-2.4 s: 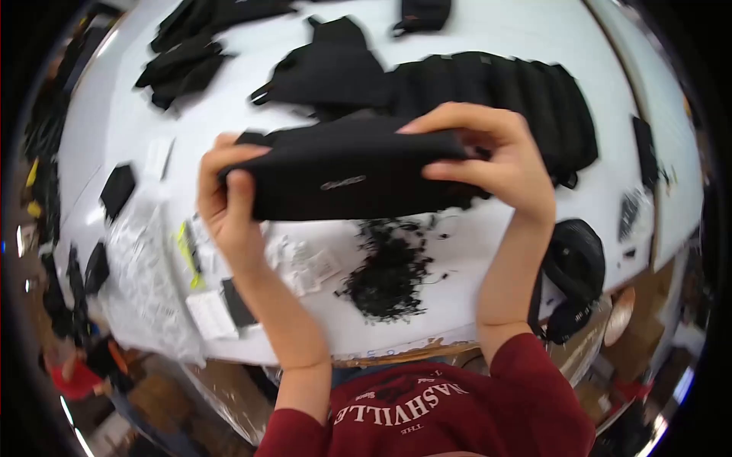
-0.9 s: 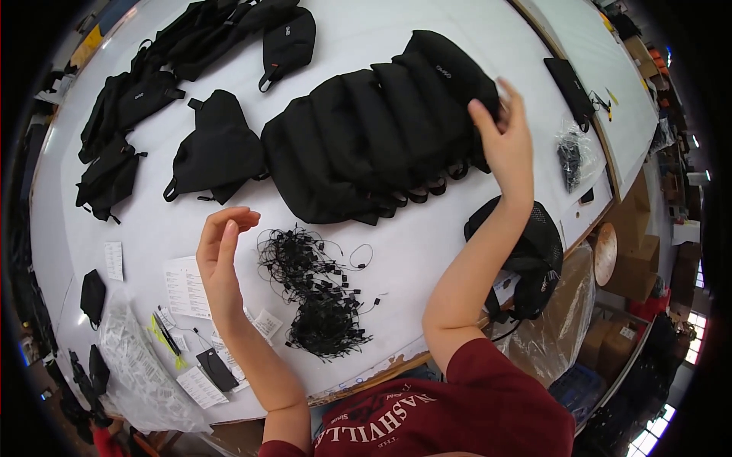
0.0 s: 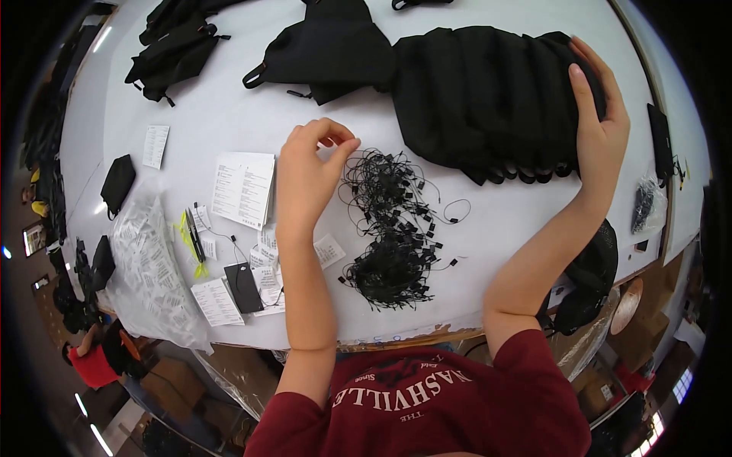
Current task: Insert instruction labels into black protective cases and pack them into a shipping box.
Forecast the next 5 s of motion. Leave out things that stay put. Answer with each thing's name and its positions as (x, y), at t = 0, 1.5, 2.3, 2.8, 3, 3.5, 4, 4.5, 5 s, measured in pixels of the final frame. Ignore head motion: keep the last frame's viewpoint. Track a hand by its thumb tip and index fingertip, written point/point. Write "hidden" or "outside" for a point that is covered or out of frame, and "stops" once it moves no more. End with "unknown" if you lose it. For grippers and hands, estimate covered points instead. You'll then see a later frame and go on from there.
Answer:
black zippered pouch: (575, 82) (590, 89) stops
black and white hang tag cards: hidden hidden (247, 174) (298, 153) (309, 156) (309, 159) (303, 156) (303, 165) (307, 166)
black tag string: hidden (337, 144) (357, 109) (368, 133) (372, 127) (367, 124) (340, 108) hidden hidden
left hand: (357, 146)/(346, 144) (345, 160)/(325, 142) (271, 202)/(218, 155) (322, 160)/(298, 147) (336, 158)/(310, 137) (339, 160)/(308, 136) (328, 160)/(302, 141) (332, 168)/(313, 135) (336, 169)/(320, 135)
right hand: (578, 65)/(578, 44) (340, 141)/(335, 135) (361, 107)/(367, 116) (348, 135)/(355, 127) (352, 125)/(359, 119) (350, 119)/(357, 115) (345, 123)/(353, 107) (344, 141)/(337, 117) (348, 135)/(343, 117)

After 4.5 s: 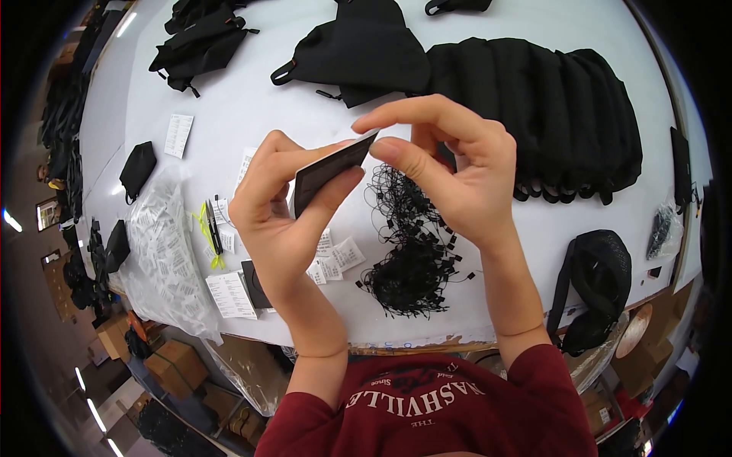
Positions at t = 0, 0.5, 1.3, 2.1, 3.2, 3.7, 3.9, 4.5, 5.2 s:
black zippered pouch: (360, 58) (360, 58) (360, 58) (360, 58) (406, 70) (380, 68) (373, 78) (378, 77) (385, 76)
black and white hang tag cards: (332, 171) (336, 173) (355, 222) (367, 168) (391, 159) (366, 155) (358, 163) (373, 177) (386, 184)
black tag string: hidden hidden (376, 173) (367, 141) (386, 124) (369, 125) (305, 114) (379, 132) (386, 129)
left hand: (360, 176)/(344, 142) (363, 177)/(350, 143) (362, 171)/(374, 173) (335, 109)/(343, 112) (360, 132)/(364, 105) (342, 133)/(337, 127) (294, 124)/(294, 118) (368, 143)/(358, 136) (376, 140)/(369, 134)
right hand: (374, 151)/(369, 127) (380, 146)/(376, 127) (388, 176)/(392, 166) (388, 162)/(390, 165) (394, 134)/(397, 133) (385, 137)/(386, 124) (455, 89)/(459, 77) (396, 118)/(400, 122) (392, 123)/(405, 128)

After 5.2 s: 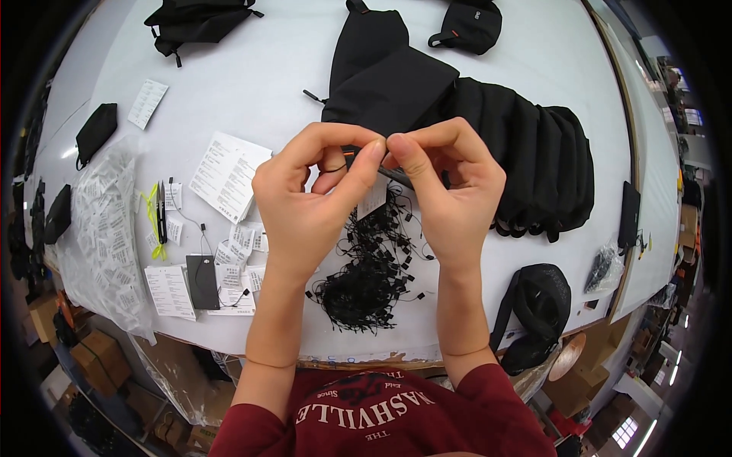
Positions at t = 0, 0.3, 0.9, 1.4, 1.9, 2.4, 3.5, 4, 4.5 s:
black zippered pouch: (391, 94) (395, 99) (433, 194) (452, 181) (431, 169) (329, 104) (373, 153) (380, 186) (349, 197)
black and white hang tag cards: (373, 197) (396, 175) hidden hidden hidden (515, 179) (503, 121) (373, 155) hidden
left hand: (372, 152)/(367, 145) (367, 161)/(357, 153) (376, 172)/(430, 154) (393, 190)/(419, 179) (379, 181)/(385, 164) (307, 131)/(294, 119) (345, 194)/(331, 177) (364, 204)/(366, 187) (331, 211)/(345, 195)
right hand: (394, 139)/(402, 147) (427, 131)/(418, 156) (448, 173)/(464, 190) (492, 196)/(511, 210) (506, 241)/(490, 133) (483, 184)/(495, 129) (521, 118)/(500, 129) (399, 176)/(412, 179) (372, 206)/(392, 196)

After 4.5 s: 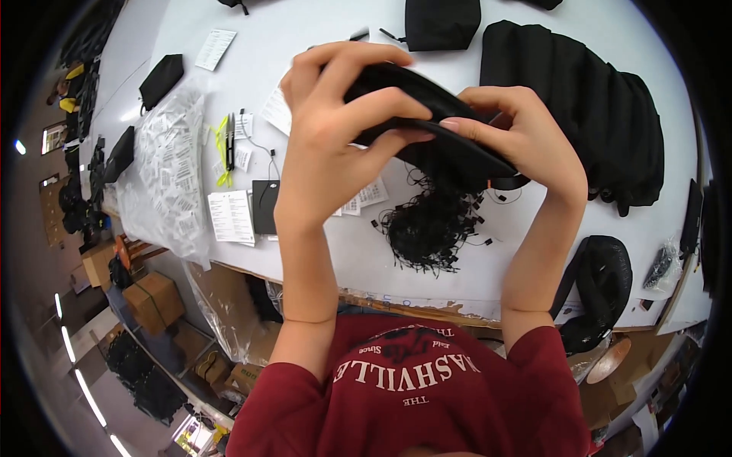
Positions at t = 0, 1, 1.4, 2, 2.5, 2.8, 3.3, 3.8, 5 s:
black zippered pouch: (423, 123) (331, 229) (312, 271) (293, 276) (282, 280) (315, 282) (327, 257) (252, 296) (226, 372)
left hand: (404, 132)/(418, 112) (301, 200)/(292, 211) (292, 269)/(279, 281) (265, 266)/(260, 250) (263, 279)/(265, 248) (310, 286)/(303, 240) (301, 286)/(288, 234) (234, 321)/(212, 282) (210, 360)/(206, 342)
right hand: (445, 129)/(465, 127) (366, 208)/(365, 190) (339, 247)/(337, 230) unknown

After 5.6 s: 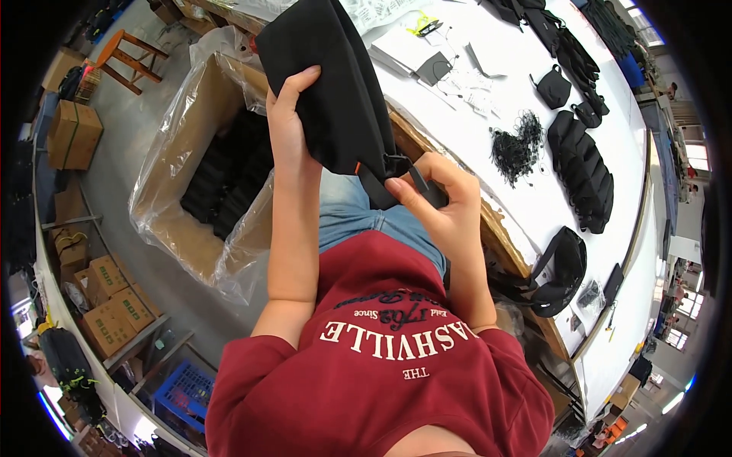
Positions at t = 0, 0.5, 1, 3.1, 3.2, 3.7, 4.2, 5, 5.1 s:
black zippered pouch: (332, 91) (385, 88) (394, 80) hidden (432, 107) (438, 111) (427, 110) (469, 119) (488, 121)
left hand: (311, 71)/(316, 55) (370, 83)/(359, 61) (380, 82)/(373, 61) unknown
right hand: (391, 187)/(408, 185) (499, 111)/(509, 71) (433, 157)/(429, 109) (445, 198)/(447, 173) (451, 203)/(445, 171) (480, 160)/(466, 113) (468, 194)/(444, 158) (442, 192)/(448, 154) (467, 180)/(477, 154)

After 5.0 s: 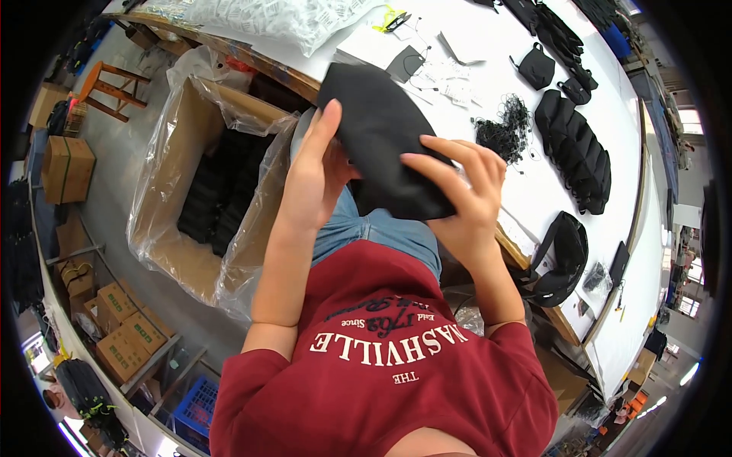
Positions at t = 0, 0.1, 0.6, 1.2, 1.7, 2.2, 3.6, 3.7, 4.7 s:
black zippered pouch: (387, 139) (413, 134) (439, 174) (627, 173) (605, 222) (612, 224) stops
black and white hang tag cards: hidden hidden hidden hidden hidden hidden (365, 50) (365, 50) (442, 162)
black tag string: hidden hidden hidden hidden (502, 151) (509, 151) (493, 172) (492, 175) (447, 165)
left hand: (333, 107)/(352, 95) (337, 127)/(339, 100) (353, 176)/(356, 146) (326, 172)/(334, 177) (319, 174)/(326, 178) (318, 173)/(323, 175) (378, 68)/(349, 31) (377, 69)/(348, 33) (444, 167)/(445, 157)
right hand: (416, 197)/(413, 159) (441, 181)/(447, 154) (449, 196)/(445, 162) (616, 193)/(620, 190) (597, 221)/(601, 231) (530, 161)/(531, 159) (510, 178)/(506, 178) (507, 181)/(504, 182) (475, 162)/(481, 157)

